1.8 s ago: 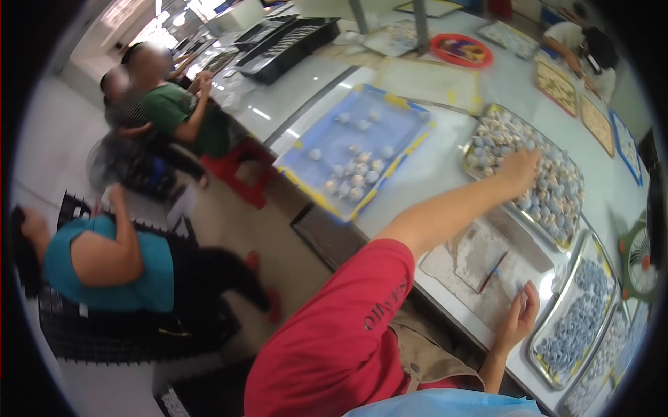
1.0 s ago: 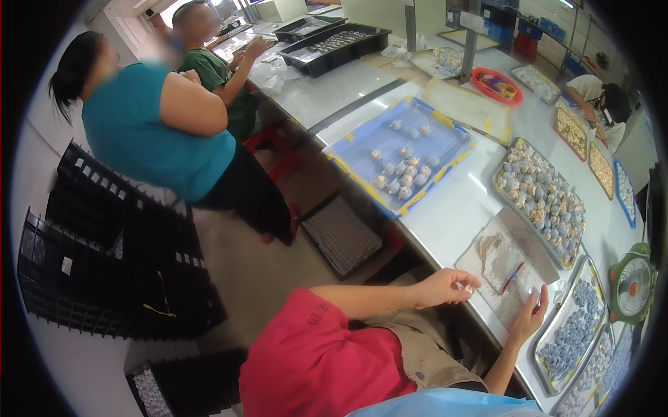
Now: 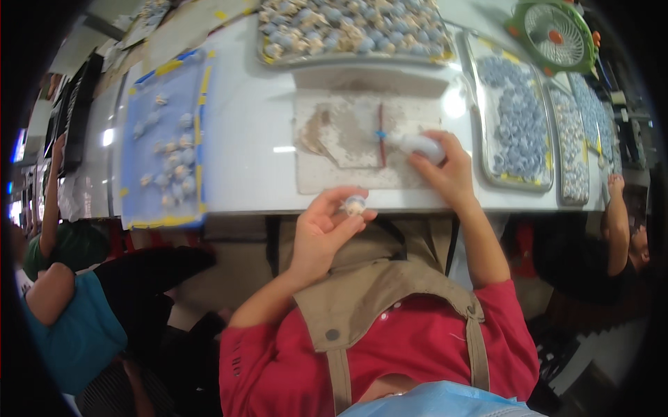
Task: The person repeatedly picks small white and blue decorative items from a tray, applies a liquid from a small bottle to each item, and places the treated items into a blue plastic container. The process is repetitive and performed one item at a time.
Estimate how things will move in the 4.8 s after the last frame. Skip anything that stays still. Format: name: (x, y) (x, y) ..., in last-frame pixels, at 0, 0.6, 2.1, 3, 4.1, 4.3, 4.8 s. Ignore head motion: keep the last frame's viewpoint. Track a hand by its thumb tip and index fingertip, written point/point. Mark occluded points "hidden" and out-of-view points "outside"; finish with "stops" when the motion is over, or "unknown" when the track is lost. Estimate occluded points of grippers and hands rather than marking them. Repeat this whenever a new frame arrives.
white glue bottle with blue nozzle: (420, 146) (460, 197) (447, 220) (448, 218) (413, 141) stops
small blue and cream doll head: (355, 205) (380, 204) (374, 218) (373, 215) (380, 205) stops
left hand: (358, 218)/(355, 187) (385, 219)/(381, 188) (381, 233)/(374, 200) (377, 228)/(369, 201) (383, 220)/(379, 192) stops
right hand: (417, 156)/(425, 138) (451, 209)/(461, 189) (432, 227)/(451, 208) (432, 225)/(451, 209) (493, 132)/(499, 129) (508, 130)/(515, 124) (501, 121)/(506, 108)

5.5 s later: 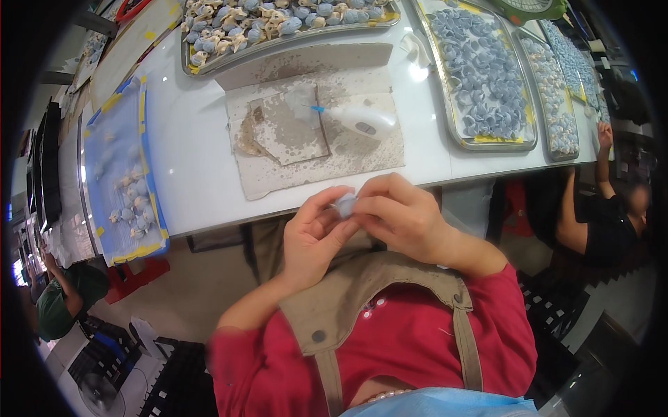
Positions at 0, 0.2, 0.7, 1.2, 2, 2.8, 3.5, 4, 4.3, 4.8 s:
white glue bottle with blue nozzle: (361, 118) (361, 118) (361, 118) (361, 118) (361, 118) (361, 118) (361, 118) (365, 120) (385, 127) (415, 196)
small blue and cream doll head: (344, 206) (344, 207) (349, 214) (347, 217) (355, 229) (356, 234) hidden hidden hidden hidden
small blue doll hair piece: (349, 202) (347, 205) (351, 214) (349, 217) (356, 228) (358, 234) hidden hidden hidden hidden
small blue and cream doll head: hidden hidden hidden hidden hidden hidden hidden (164, 34) (299, 162) (330, 204)
left hand: (355, 225)/(344, 185) (350, 222)/(344, 186) (353, 229)/(348, 197) (351, 229)/(348, 200) (356, 249)/(354, 214) (364, 247)/(368, 222) (146, 112)/(141, 104) (172, 40)/(168, 24) (291, 170)/(293, 141) (339, 220)/(332, 187)
right hand: (364, 219)/(358, 206) (363, 221)/(361, 205) (366, 228)/(368, 216) (365, 227)/(365, 216) (361, 247)/(336, 203) (363, 248)/(346, 210) (373, 124)/(375, 95) (366, 140)/(372, 105) (378, 144)/(390, 121) (406, 210)/(423, 179)

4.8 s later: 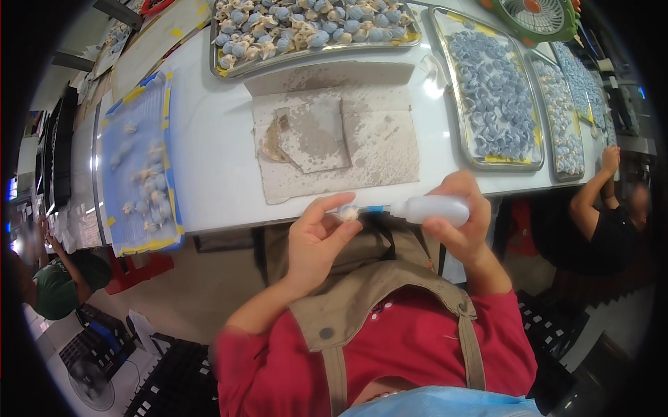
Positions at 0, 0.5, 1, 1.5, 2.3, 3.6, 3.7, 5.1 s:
white glue bottle with blue nozzle: (429, 210) (417, 223) (421, 218) (418, 214) (383, 131) stops
small blue and cream doll head: (348, 213) (347, 220) (345, 217) (345, 215) (357, 210) (360, 215) (359, 218) (364, 232)
small blue doll hair piece: hidden hidden hidden hidden (470, 103) (362, 215) (361, 217) (366, 230)
left hand: (355, 228)/(351, 197) (356, 234)/(352, 202) (352, 232)/(345, 203) (349, 229)/(342, 200) (357, 222)/(356, 195) (363, 231)/(358, 199) (362, 231)/(359, 202) (362, 250)/(364, 220)
right hand: (419, 222)/(437, 194) (403, 235)/(424, 210) (408, 229)/(429, 205) (406, 223)/(428, 201) (470, 108)/(475, 102) (377, 229)/(378, 220) (378, 231)/(379, 222) (375, 248)/(347, 207)

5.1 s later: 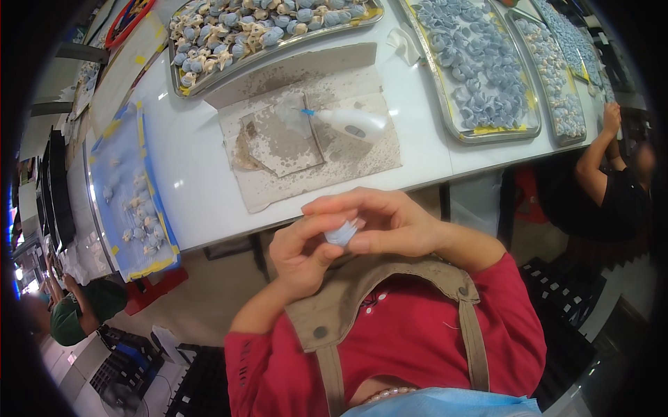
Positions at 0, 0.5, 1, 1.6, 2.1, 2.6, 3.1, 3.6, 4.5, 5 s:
white glue bottle with blue nozzle: (351, 122) (351, 122) (351, 122) (353, 124) (403, 170) (408, 208) (395, 218) (402, 214) (354, 124) (350, 124)
small blue and cream doll head: hidden hidden hidden (176, 81) (332, 212) (334, 213) (333, 215) (330, 212) (316, 210) (338, 204)
left hand: (341, 252)/(341, 219) (346, 245)/(342, 218) (128, 173)/(120, 166) (195, 88)/(184, 68) (332, 217)/(336, 195) (336, 227)/(332, 195) (338, 231)/(330, 197) (331, 228)/(327, 197) (307, 225)/(313, 191) (332, 215)/(334, 185)
right hand: (353, 249)/(319, 209) (352, 235)/(317, 206) (368, 126)/(365, 99) (363, 141)/(367, 114) (407, 180)/(414, 151) (405, 218)/(421, 185) (388, 223)/(409, 195) (393, 219)/(416, 191) (376, 122)/(378, 115) (454, 63)/(447, 51)

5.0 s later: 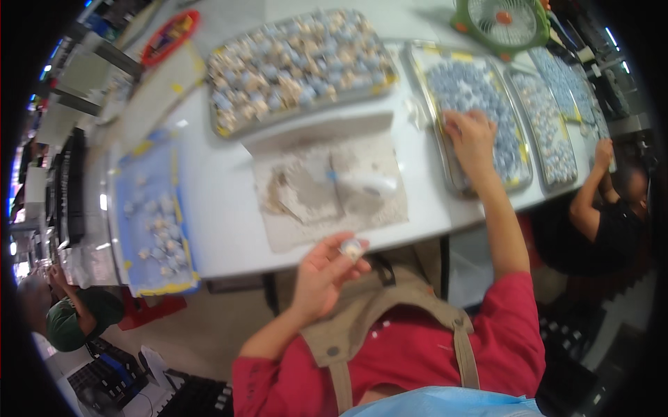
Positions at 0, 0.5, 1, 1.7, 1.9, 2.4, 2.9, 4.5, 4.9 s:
white glue bottle with blue nozzle: (368, 183) (368, 183) (368, 183) (368, 183) (368, 183) (368, 183) (368, 183) (389, 190) (413, 247)
small blue and cream doll head: (352, 249) (353, 241) (340, 255) (349, 259) (351, 262) (356, 272) (365, 279) hidden hidden
small blue doll hair piece: hidden (406, 201) (343, 252) (351, 258) (352, 261) (357, 270) (367, 279) hidden hidden
small blue and cream doll head: hidden hidden hidden hidden hidden hidden hidden (326, 232) (346, 252)
left hand: (346, 258)/(349, 233) (355, 251)/(350, 224) (344, 268)/(336, 233) (358, 272)/(347, 239) (358, 272)/(351, 246) (360, 292)/(354, 255) (372, 294)/(369, 266) (319, 240)/(323, 215) (352, 265)/(345, 239)
right hand: (454, 127)/(448, 116) (404, 211)/(407, 191) (354, 266)/(352, 252) (368, 269)/(365, 259) (370, 270)/(365, 264) (365, 288)/(340, 246) (371, 292)/(349, 262) (388, 204)/(393, 182) (406, 260)/(419, 231)

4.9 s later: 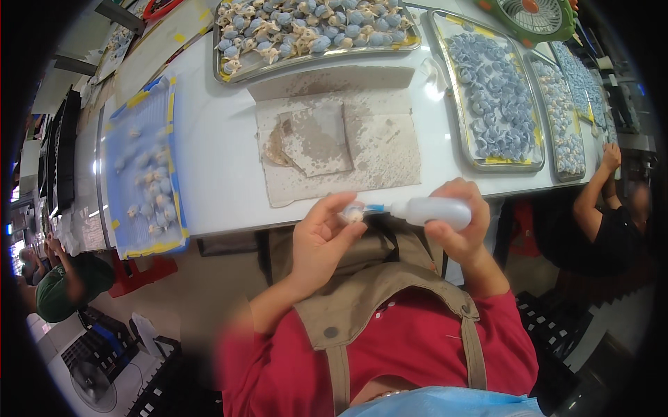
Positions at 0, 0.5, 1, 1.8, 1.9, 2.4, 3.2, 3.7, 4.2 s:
white glue bottle with blue nozzle: (431, 212) (418, 228) (423, 224) (398, 146) (386, 141) (377, 143) stops
small blue and cream doll head: (353, 213) (348, 221) (347, 219) (338, 210) (339, 212) (352, 208) (357, 212) (361, 211) (363, 204)
small blue doll hair piece: hidden hidden hidden hidden hidden hidden (466, 112) (498, 101) (455, 141)
left hand: (359, 227)/(353, 199) (359, 234)/(350, 204) (357, 234)/(348, 205) (343, 224)/(334, 195) (344, 227)/(335, 195) (357, 222)/(349, 192) (361, 225)/(356, 199) (367, 221)/(362, 197) (370, 220)/(363, 189)
right hand: (421, 226)/(437, 196) (403, 236)/(424, 216) (407, 231)/(428, 212) (398, 149)/(406, 141) (395, 142)/(402, 129) (493, 102)/(498, 85) (472, 117)/(467, 103) (492, 103)/(494, 93) (462, 149)/(464, 136)

